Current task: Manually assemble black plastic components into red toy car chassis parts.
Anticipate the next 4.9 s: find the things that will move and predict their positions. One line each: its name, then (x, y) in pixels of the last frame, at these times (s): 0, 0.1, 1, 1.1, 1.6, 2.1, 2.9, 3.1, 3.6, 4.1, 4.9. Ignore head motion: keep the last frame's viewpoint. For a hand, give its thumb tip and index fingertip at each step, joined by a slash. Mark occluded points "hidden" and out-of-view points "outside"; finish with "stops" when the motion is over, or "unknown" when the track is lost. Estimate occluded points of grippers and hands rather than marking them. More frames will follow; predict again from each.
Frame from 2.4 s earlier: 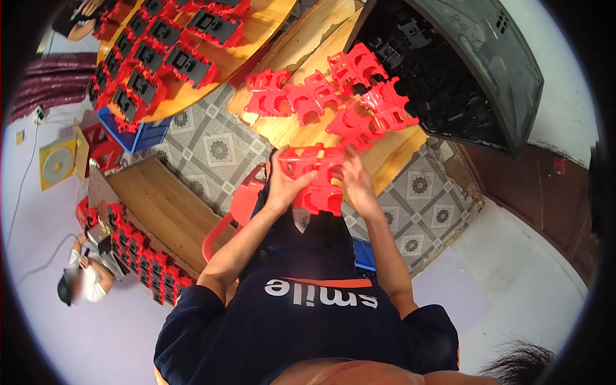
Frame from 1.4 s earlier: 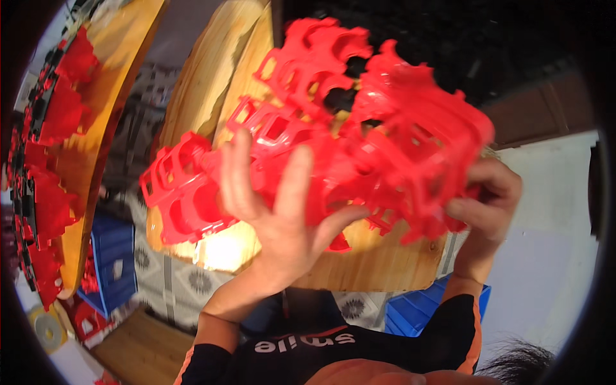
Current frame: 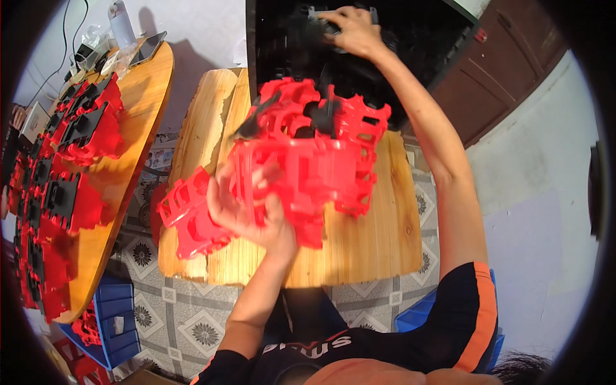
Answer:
red toy car chassis: (294, 176) (305, 174) (267, 307) (264, 312) (262, 323) (290, 313) (286, 308) (286, 302) (282, 315) (280, 325) (266, 337)
black plastic base plate: hidden hidden (408, 220) (408, 220) (408, 220) (400, 216) (388, 252) (372, 263) (290, 331) (287, 334) (267, 347)
black plastic base plate: hidden (288, 92) (293, 136) stops
black plastic base plate: (255, 117) (182, 141) stops
left hand: (268, 186)/(208, 180) (268, 177)/(218, 168) (245, 327)/(228, 281) (246, 330)/(230, 285) (241, 342)/(228, 301) (256, 322)/(267, 290) (261, 314)/(255, 286) (259, 313)/(249, 283) (262, 325)/(237, 282) (259, 332)/(238, 284) (261, 332)/(233, 299)
right hand: (320, 42)/(326, 16) (310, 70)/(310, 41) (331, 170)/(332, 154) (324, 116)/(331, 96) (403, 146)/(400, 134) (393, 198)/(387, 190) (392, 227)/(384, 218) (385, 250)/(384, 238) (313, 334)/(322, 323) (306, 335)/(314, 327) (293, 351)/(291, 347)

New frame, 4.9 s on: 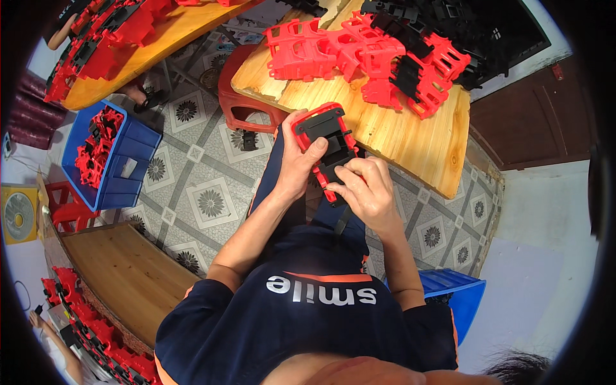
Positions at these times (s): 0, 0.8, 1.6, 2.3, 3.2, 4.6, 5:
red toy car chassis: (320, 154) (349, 164) (80, 123) hidden hidden hidden hidden
red toy car chassis: (381, 92) (381, 92) (381, 92) (381, 92) (386, 84) (363, 103) (359, 105)
black plastic base plate: (329, 144) (342, 180) (79, 126) hidden hidden hidden hidden
black plastic base plate: (407, 75) (407, 75) (407, 75) (407, 75) (442, 135) (390, 96) (380, 100)
left hand: (324, 137)/(304, 111) (354, 156)/(339, 124) (84, 129)/(73, 132) (59, 78)/(66, 70) (397, 84)/(355, 46) (359, 77)/(347, 55) (358, 79)/(350, 58)
right hand: (334, 188)/(342, 169) (368, 135)/(361, 111) (229, 172)/(233, 83) (334, 148)/(332, 133) (435, 154)/(445, 142) (390, 129)/(389, 111) (376, 136)/(378, 119)

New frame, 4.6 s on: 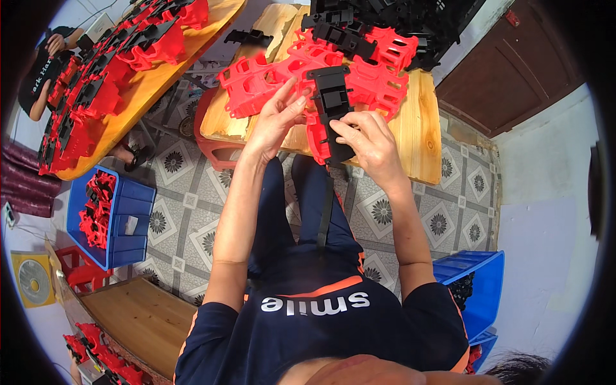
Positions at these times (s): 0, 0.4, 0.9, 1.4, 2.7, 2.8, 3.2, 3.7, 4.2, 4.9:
red toy car chassis: (320, 120) (313, 124) (291, 138) (141, 165) hidden hidden hidden hidden hidden hidden
red toy car chassis: (377, 89) (377, 89) (377, 89) (377, 89) (377, 89) (377, 89) (377, 89) (384, 85) (367, 102) (413, 79)
black plastic base plate: (333, 108) (327, 114) (297, 139) (154, 162) hidden hidden hidden hidden hidden hidden
black plastic base plate: (344, 39) (344, 39) (344, 39) (344, 39) (344, 39) (344, 39) (343, 41) (427, 117) (408, 135) (408, 135)
left hand: (304, 98)/(293, 79) (302, 101)/(295, 81) (286, 110)/(273, 94) (192, 199)/(114, 184) (117, 180)/(104, 180) (164, 144)/(147, 138) (336, 89)/(334, 65) (374, 107)/(379, 73) (342, 108)/(361, 97) (351, 105)/(374, 71)
right hand: (347, 138)/(336, 122) (335, 149)/(329, 133) (294, 104)/(297, 79) (202, 169)/(192, 127) (310, 169)/(309, 160) (323, 152)/(324, 144) (374, 49)/(385, 35) (441, 129)/(443, 127) (387, 105)/(389, 98) (446, 90)/(440, 85)

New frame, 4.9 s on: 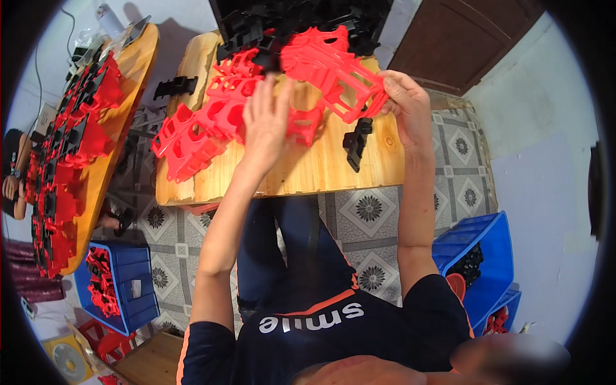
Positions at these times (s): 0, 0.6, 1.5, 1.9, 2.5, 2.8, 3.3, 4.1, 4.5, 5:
red toy car chassis: (342, 82) (247, 172) (227, 213) (236, 217) (188, 221) (140, 257) (81, 357) (98, 374) hidden hidden
black plastic base plate: (357, 143) (352, 136) (211, 214) (225, 226) (171, 237) (129, 287) (76, 354) (96, 376) hidden hidden
left hand: (288, 129)/(298, 86) (195, 165)/(223, 143) (191, 214)/(211, 173) (224, 217)/(201, 182) (149, 219)/(143, 208) (156, 287)/(120, 269) (73, 354)/(85, 362) (90, 374)/(96, 371) (88, 340)/(89, 342) (215, 199)/(200, 185)
right hand: (387, 80)/(379, 76) (362, 134)/(356, 119) (251, 220)/(254, 206) (238, 211)/(244, 189) (209, 226)/(198, 189) (174, 268)/(159, 230) (209, 284)/(203, 277) (233, 273)/(228, 266) (243, 276)/(235, 268) (304, 144)/(319, 124)

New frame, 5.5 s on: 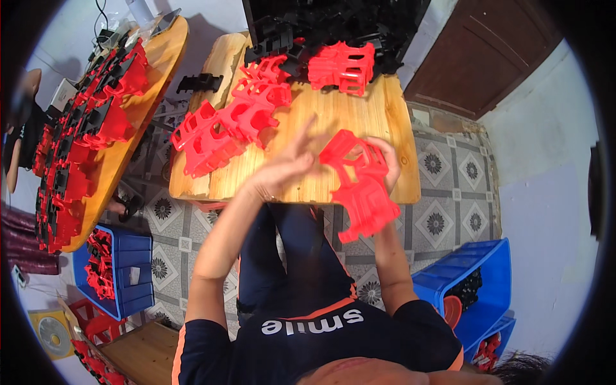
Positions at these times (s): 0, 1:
red toy car chassis: (359, 185) (261, 208)
left hand: (311, 162)/(322, 131) (211, 197)/(239, 183)
right hand: (353, 156)/(362, 137) (268, 53)/(269, 46)

